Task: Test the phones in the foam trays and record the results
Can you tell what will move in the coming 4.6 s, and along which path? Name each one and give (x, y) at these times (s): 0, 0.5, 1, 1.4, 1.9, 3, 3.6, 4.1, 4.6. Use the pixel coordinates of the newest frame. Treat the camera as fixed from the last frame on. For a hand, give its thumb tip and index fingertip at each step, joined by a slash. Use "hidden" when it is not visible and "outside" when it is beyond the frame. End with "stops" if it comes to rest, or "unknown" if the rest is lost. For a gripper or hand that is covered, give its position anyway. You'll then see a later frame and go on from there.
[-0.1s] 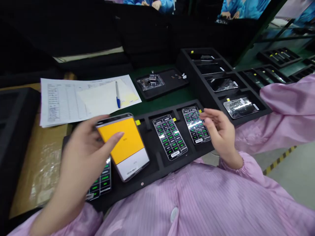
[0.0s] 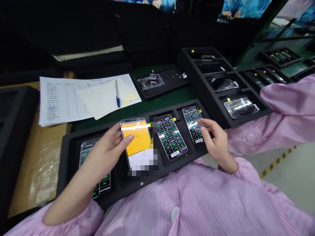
smartphone with yellow tab: (96, 169) (96, 169) (96, 169) (96, 169) (96, 169) (90, 171) (58, 176) (76, 176) (72, 176)
left hand: (132, 133)/(128, 123) (118, 170)/(115, 152) (128, 172)/(135, 156) (120, 181)/(125, 163) (76, 204)/(74, 183) (84, 165)/(84, 152) (72, 171)/(72, 157) (87, 169)/(87, 155) (84, 167)/(85, 155)
right hand: (204, 129)/(200, 121) (203, 130)/(196, 124) (176, 152)/(164, 149) (180, 150)/(167, 145) (182, 146)/(172, 142) unknown

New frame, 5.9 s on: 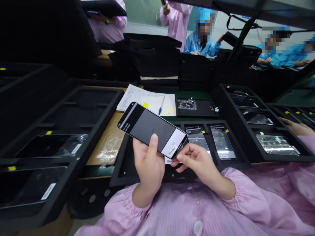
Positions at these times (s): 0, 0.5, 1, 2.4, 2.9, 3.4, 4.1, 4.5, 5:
smartphone with yellow tab: (153, 130) (130, 151) (138, 143) stops
smartphone with yellow tab: (168, 159) (168, 159) (168, 159) (169, 132) (163, 127) (168, 126) (175, 139) stops
smartphone with yellow tab: (197, 138) (197, 138) (197, 138) (197, 138) (197, 138) (197, 138) (197, 138) (209, 147) (200, 119)
left hand: (158, 134)/(150, 125) (137, 143)/(134, 134) (171, 140)/(171, 133) (163, 131)/(164, 126) (166, 129)/(157, 117) (170, 126)/(162, 119) (195, 134)/(190, 129) (199, 131)/(194, 127) (188, 122)/(187, 119)
right hand: (175, 158)/(179, 160) (207, 107)/(209, 107) (201, 104)/(202, 104) (189, 158)/(192, 160) (187, 151)/(192, 155) (192, 137)/(193, 131) (207, 108)/(209, 106) (204, 104)/(204, 104) (209, 143)/(209, 149)

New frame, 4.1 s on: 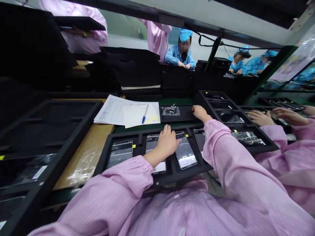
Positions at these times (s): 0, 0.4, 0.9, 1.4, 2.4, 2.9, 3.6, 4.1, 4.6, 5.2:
smartphone with yellow tab: (185, 151) (186, 149) (172, 126) (173, 126) (183, 140) (198, 155) stops
smartphone with yellow tab: (200, 141) (200, 141) (200, 141) (200, 141) (200, 141) (206, 141) (212, 130) (206, 127) (208, 136) (207, 142)
left hand: (179, 139)/(175, 134) (182, 136)/(178, 132) (170, 127)/(169, 125) (170, 127)/(168, 125) (184, 139)/(179, 135) (209, 137)/(204, 135) (204, 130)/(201, 127) (205, 129)/(200, 124) (208, 136)/(204, 135) (199, 138)/(196, 129)
right hand: (191, 113)/(192, 111) (186, 109)/(187, 109) (186, 145)/(188, 151) (184, 147)/(189, 152) (189, 112)/(191, 112) (194, 109)/(192, 107) (220, 157)/(215, 158) (213, 152)/(212, 157) (213, 151)/(211, 158) (210, 157)/(208, 156)

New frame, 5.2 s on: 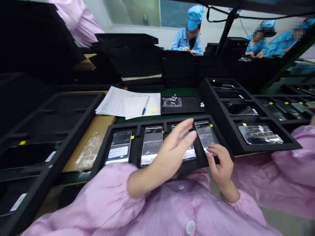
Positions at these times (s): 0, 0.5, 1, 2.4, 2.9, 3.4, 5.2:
smartphone with yellow tab: (119, 148) (119, 148) (119, 148) hidden hidden outside outside
smartphone with yellow tab: (152, 146) (152, 146) (152, 146) hidden hidden (32, 146) (32, 146)
smartphone with yellow tab: (188, 151) (188, 151) (188, 151) hidden hidden (57, 115) (57, 115)
smartphone with yellow tab: (207, 136) (205, 134) (205, 134) hidden hidden hidden (75, 96)
black foam phone tray: (166, 147) (166, 147) (166, 147) hidden hidden (49, 129) (49, 129)
black foam phone tray: (238, 104) (238, 104) (237, 105) (224, 102) (224, 102) (238, 108) (168, 148)
left hand: (193, 132)/(192, 121) (111, 158)/(115, 149) (131, 156)/(135, 148) unknown
right hand: (208, 153)/(206, 151) (197, 149)/(194, 147) (232, 135)/(239, 135) unknown

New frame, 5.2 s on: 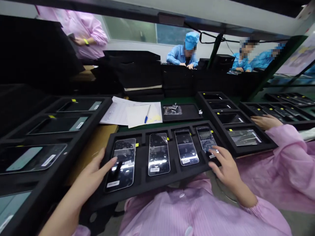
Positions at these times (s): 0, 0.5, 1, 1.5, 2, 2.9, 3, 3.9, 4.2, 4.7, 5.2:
right hand: (207, 163)/(208, 151) (197, 139)/(208, 130) (182, 145)/(194, 135) (178, 144)/(188, 133) (189, 168)/(185, 153) (200, 146)/(196, 139) (205, 143)/(201, 135) (179, 144)/(170, 137) (168, 146)/(159, 139) (168, 147)/(159, 140) (166, 157)/(156, 151)

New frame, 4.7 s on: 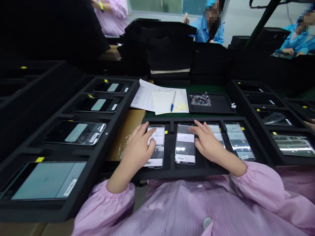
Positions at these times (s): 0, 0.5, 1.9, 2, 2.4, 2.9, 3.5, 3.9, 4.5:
left hand: (151, 137)/(155, 129) (154, 144)/(157, 134) (185, 151)/(185, 136) (199, 143)/(199, 131) (211, 132)/(209, 126) (212, 135)/(213, 128) (216, 151)/(218, 142) (173, 137)/(172, 128) (160, 144)/(163, 136)
right hand: (198, 140)/(188, 131) (196, 150)/(186, 142) (235, 135)/(229, 127) (237, 136)/(230, 128) (248, 146)/(239, 140) (255, 147)/(248, 138) (250, 142)/(244, 132) (229, 140)/(221, 132) (211, 139)/(201, 129)

